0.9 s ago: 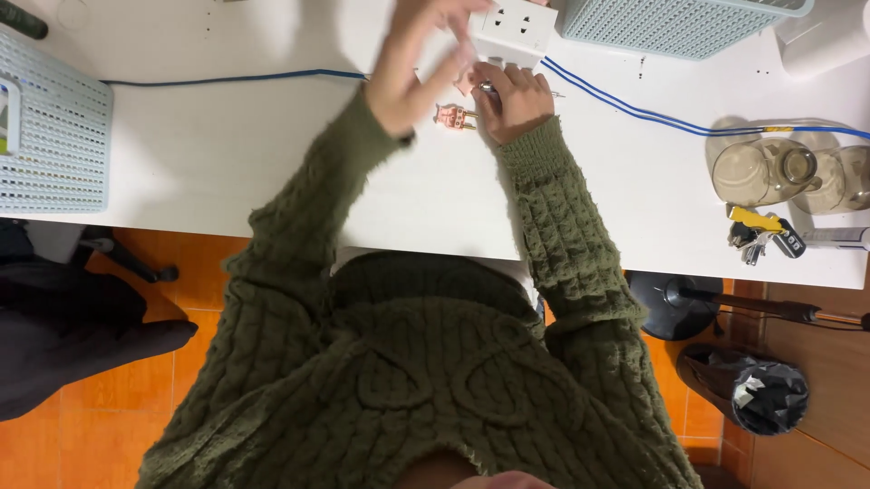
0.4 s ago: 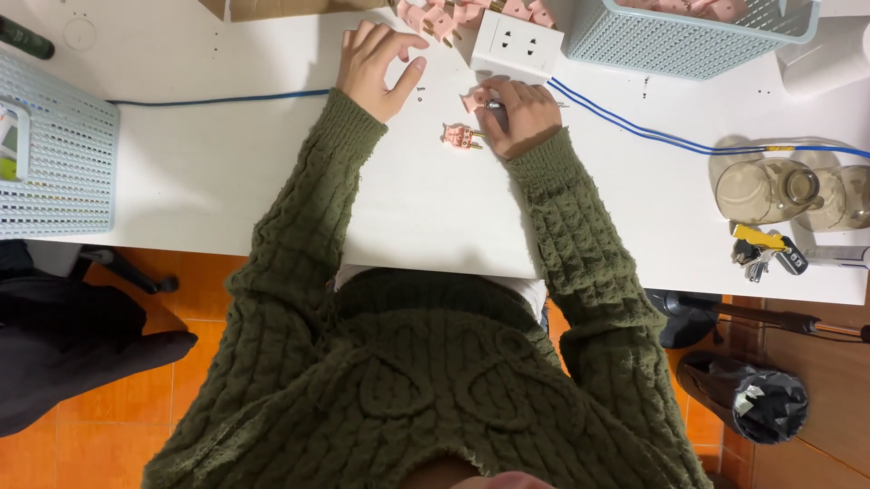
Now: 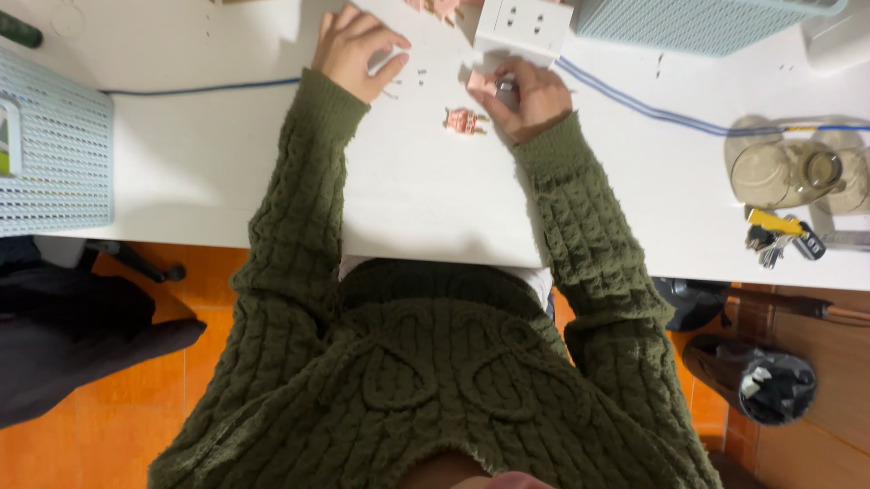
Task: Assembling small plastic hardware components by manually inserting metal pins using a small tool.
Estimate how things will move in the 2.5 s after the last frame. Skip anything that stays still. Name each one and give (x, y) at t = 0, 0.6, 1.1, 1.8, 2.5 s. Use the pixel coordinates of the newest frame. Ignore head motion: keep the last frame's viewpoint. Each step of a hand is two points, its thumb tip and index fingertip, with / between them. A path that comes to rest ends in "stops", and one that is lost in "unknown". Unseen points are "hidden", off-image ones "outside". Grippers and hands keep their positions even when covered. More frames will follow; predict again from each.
pink plastic plug cover: (480, 83) (464, 120) stops
small metal screwdriver: (523, 87) (503, 106) stops
tiny metal screw: hidden hidden (423, 81) (445, 102) hidden
left hand: (406, 56)/(404, 54) (416, 76)/(405, 77) (428, 84)/(416, 82) (446, 98)/(434, 93) (462, 112)/(459, 97)
right hand: (477, 85)/(497, 72) (456, 131)/(480, 106) (454, 133)/(475, 104) (456, 133)/(473, 110) (453, 129)/(469, 103)

